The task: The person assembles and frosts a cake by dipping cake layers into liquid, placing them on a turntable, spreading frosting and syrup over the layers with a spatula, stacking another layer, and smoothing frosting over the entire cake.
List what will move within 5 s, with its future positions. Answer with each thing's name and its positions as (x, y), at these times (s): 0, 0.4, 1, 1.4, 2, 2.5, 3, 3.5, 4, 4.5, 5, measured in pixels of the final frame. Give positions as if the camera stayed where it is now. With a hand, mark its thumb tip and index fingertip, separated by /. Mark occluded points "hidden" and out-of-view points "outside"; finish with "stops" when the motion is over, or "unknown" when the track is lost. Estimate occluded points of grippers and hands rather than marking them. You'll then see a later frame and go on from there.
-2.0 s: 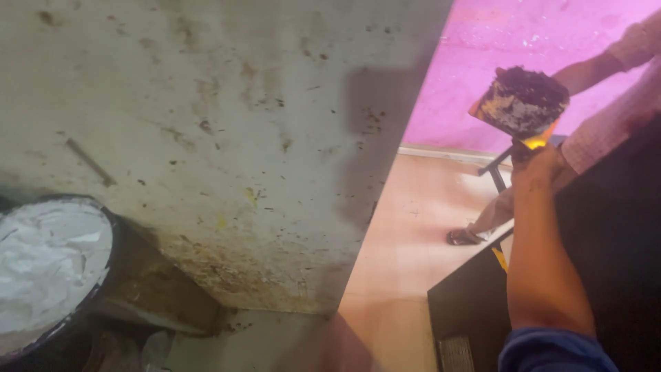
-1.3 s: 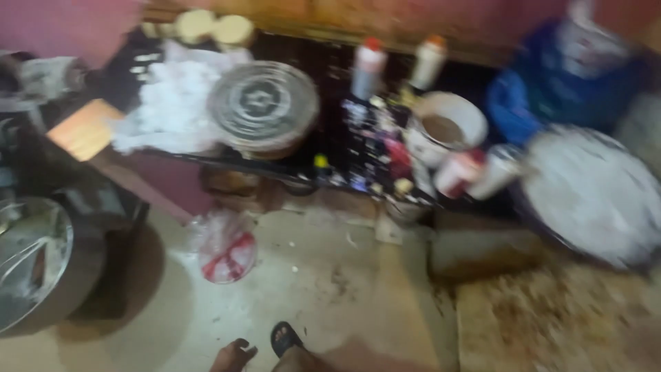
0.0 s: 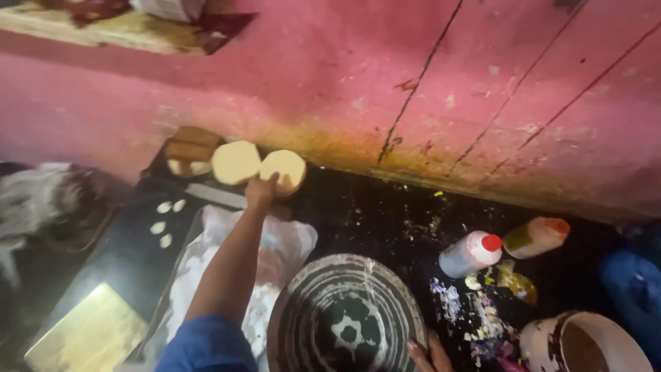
round sponge cake layer: (283, 168) (331, 174) (324, 168) (361, 182) (521, 340) (554, 333) (512, 334) (557, 361) (523, 336) (574, 364) (478, 318)
stack of round sponge layers: (283, 177) (327, 177) (336, 171) stops
round cake turntable: (347, 322) (346, 325) (352, 305) stops
left hand: (278, 170)/(260, 173) (315, 167)/(293, 179) (317, 167)/(296, 141) (381, 195)/(370, 179) (565, 364)/(558, 319) (606, 358)/(581, 304) (576, 346)/(594, 338) outside (567, 363)/(568, 336) (621, 365)/(613, 350) (486, 339)/(490, 312)
right hand: (414, 340)/(414, 322) (413, 367)/(420, 352) outside/(440, 370) outside (571, 354)/(578, 333) (636, 371)/(647, 354) outside outside/(633, 354) (563, 354)/(574, 338) outside (516, 347)/(517, 322)

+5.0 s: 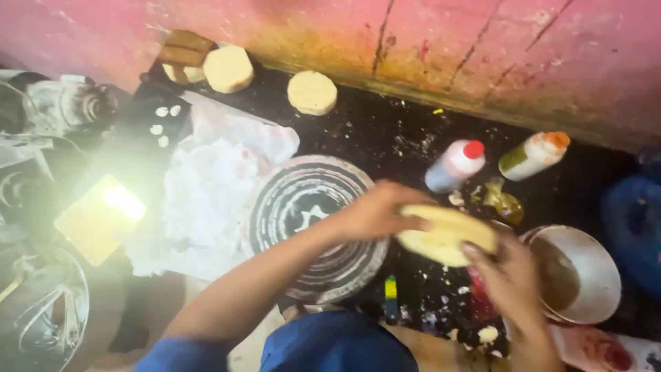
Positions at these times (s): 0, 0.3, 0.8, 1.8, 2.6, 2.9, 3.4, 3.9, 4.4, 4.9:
round sponge cake layer: (446, 235) (400, 209) (603, 280) (381, 232) (357, 230) (339, 228) (338, 225) (342, 215) stops
round cake turntable: (315, 222) (315, 222) (315, 222) (315, 222) (354, 235) (333, 221) stops
long spatula with yellow-green handle: (391, 279) (391, 279) (391, 279) (391, 279) (391, 279) (391, 279) (433, 251) (156, 177) (112, 203) (186, 220)
left hand: (427, 227)/(437, 205) (391, 198)/(394, 178) (614, 300)/(618, 248) (288, 193)/(271, 173) (294, 223)/(292, 213) (321, 260)/(320, 227) (336, 271)/(340, 224) (212, 236)/(196, 214) (168, 270)/(150, 261) (251, 276)/(242, 251)
right hand: (468, 247)/(475, 227) (455, 217)/(413, 194) (611, 305)/(611, 266) (417, 205)/(388, 205) (376, 223)/(378, 197) (424, 275)/(432, 265) (447, 288)/(453, 282) (314, 231)/(311, 197) (248, 204)/(254, 175) (389, 265)/(399, 225)

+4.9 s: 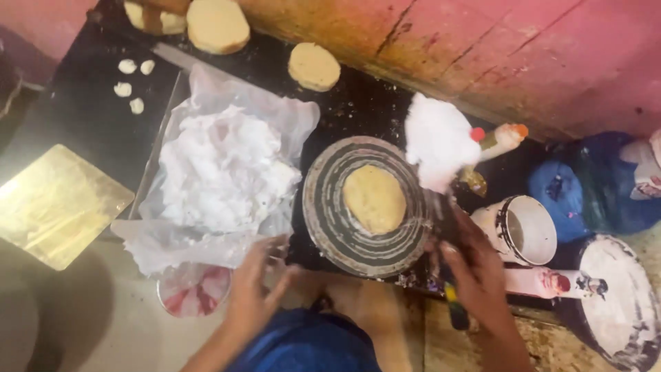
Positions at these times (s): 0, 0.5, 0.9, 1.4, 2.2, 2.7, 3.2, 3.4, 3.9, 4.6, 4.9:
round cake turntable: (368, 207) (368, 207) (368, 207) (368, 207) (368, 207) (373, 212) (379, 214) (377, 216) (380, 216) stops
long spatula with yellow-green handle: (444, 227) (273, 228) (213, 239) (206, 229) (315, 256) (506, 258) (480, 270) (486, 267) (488, 269) (491, 274) (486, 258)
left hand: (292, 265)/(279, 239) (282, 277)/(266, 248) (235, 277)/(222, 242) (231, 273)/(225, 253) (255, 270)/(253, 252) (325, 254)/(321, 247) (332, 262)/(330, 259) (319, 250)/(321, 251) (326, 258)/(329, 260) (327, 251)/(328, 257) (339, 267)/(340, 273)
right hand: (446, 246)/(453, 208) (298, 218)/(285, 196) (313, 262)/(304, 233) (309, 257)/(303, 228) (348, 279)/(342, 249) (437, 280)/(436, 259) (429, 282)/(425, 263) (430, 274)/(427, 257) (436, 282)/(431, 257) (433, 292)/(431, 274) (437, 279)/(438, 264)

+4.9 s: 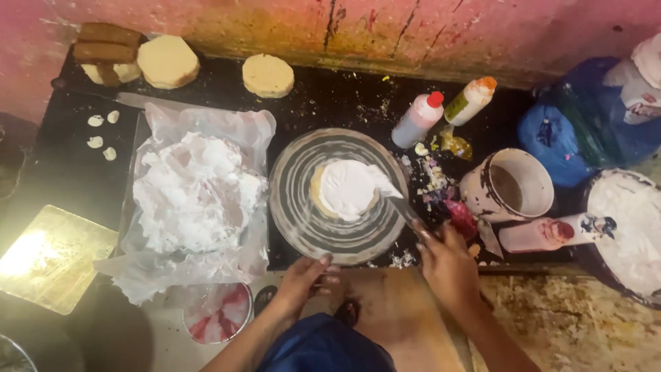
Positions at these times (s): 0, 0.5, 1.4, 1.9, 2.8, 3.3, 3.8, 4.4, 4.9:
round cake turntable: (338, 196) (332, 196) (330, 195) (316, 187) stops
long spatula with yellow-green handle: (406, 211) (384, 223) (394, 215) (240, 235) (240, 226) (253, 237) (237, 228) (207, 241) (230, 215)
left hand: (321, 259)/(326, 265) (313, 255)/(318, 263) (302, 239)/(309, 232) (275, 274)/(268, 249) (227, 288)/(222, 269) (228, 282)/(223, 271) (182, 284)/(176, 275) (144, 287)/(137, 277) (127, 285)/(121, 277)
right hand: (420, 251)/(418, 237) (399, 254)/(392, 230) (409, 247)/(408, 232) (289, 258)/(260, 231) (274, 244)/(250, 221) (279, 251)/(263, 234) (262, 245)/(238, 219) (230, 248)/(215, 235) (260, 227)/(234, 210)

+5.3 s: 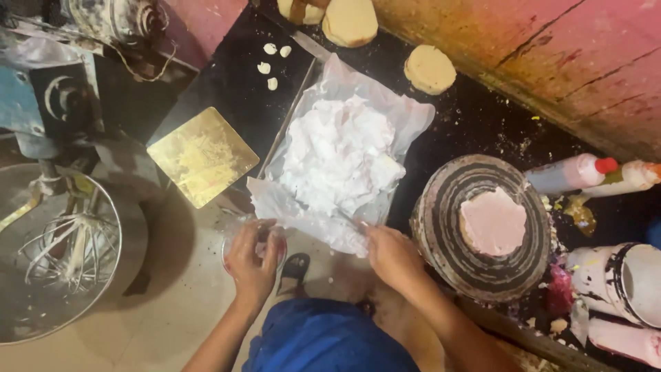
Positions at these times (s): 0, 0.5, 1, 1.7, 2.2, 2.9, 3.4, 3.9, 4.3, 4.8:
round cake turntable: (483, 228) (483, 228) (502, 256) (493, 247) (494, 248) (490, 250) (495, 255) (478, 240) (488, 246) (505, 256)
long spatula with yellow-green handle: (354, 222) (447, 265) (531, 308) (557, 311) (543, 308) (505, 302) (506, 292) (536, 277) (528, 304) (533, 284)
left hand: (272, 230)/(271, 220) (310, 250)/(309, 240) (426, 273)/(424, 276) (420, 286)/(416, 287) (420, 282)/(418, 288) (414, 254)/(415, 256) (405, 248)/(410, 253) (396, 259)/(391, 250) (425, 286)/(420, 284) (436, 324)/(430, 336)
right hand: (371, 240)/(361, 223) (465, 312)/(456, 295) (531, 353)/(532, 332) (538, 357)/(551, 329) (527, 344)/(532, 314) (500, 342)/(497, 327) (504, 319)/(498, 289) (522, 311)/(519, 285) (521, 341)/(512, 311) (525, 289)/(509, 279)

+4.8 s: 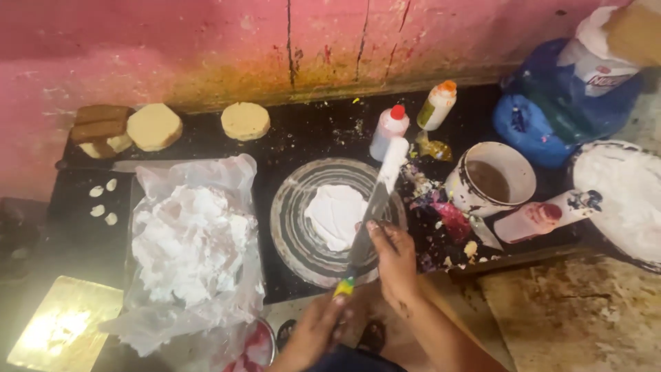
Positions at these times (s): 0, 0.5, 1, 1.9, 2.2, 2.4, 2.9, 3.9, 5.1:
round cake turntable: (337, 222) (337, 222) (337, 222) (337, 222) (337, 217) (343, 212) (333, 216) (326, 219) (320, 214)
long spatula with yellow-green handle: (370, 222) (295, 228) (130, 237) (422, 222) (413, 237) (413, 237) (413, 237) (413, 237) hidden
red syrup piping bag: (452, 220) (452, 220) (452, 220) (452, 220) (439, 211) (468, 210) (406, 178) (353, 176) (354, 179)
left hand: (339, 301)/(347, 314) (267, 302)/(278, 315) (181, 334)/(206, 325) (280, 257)/(260, 251) (268, 269)/(252, 261) (271, 270)/(257, 259) (283, 266)/(272, 252) (283, 266)/(283, 255) (289, 224)/(287, 215)
right hand: (373, 228)/(363, 228) (473, 158)/(454, 162) (253, 244)/(253, 232) (433, 260)/(433, 245) (444, 222)/(450, 214) (467, 207)/(465, 201) (426, 148)/(408, 153) (370, 140)/(361, 145) (364, 147)/(357, 162)

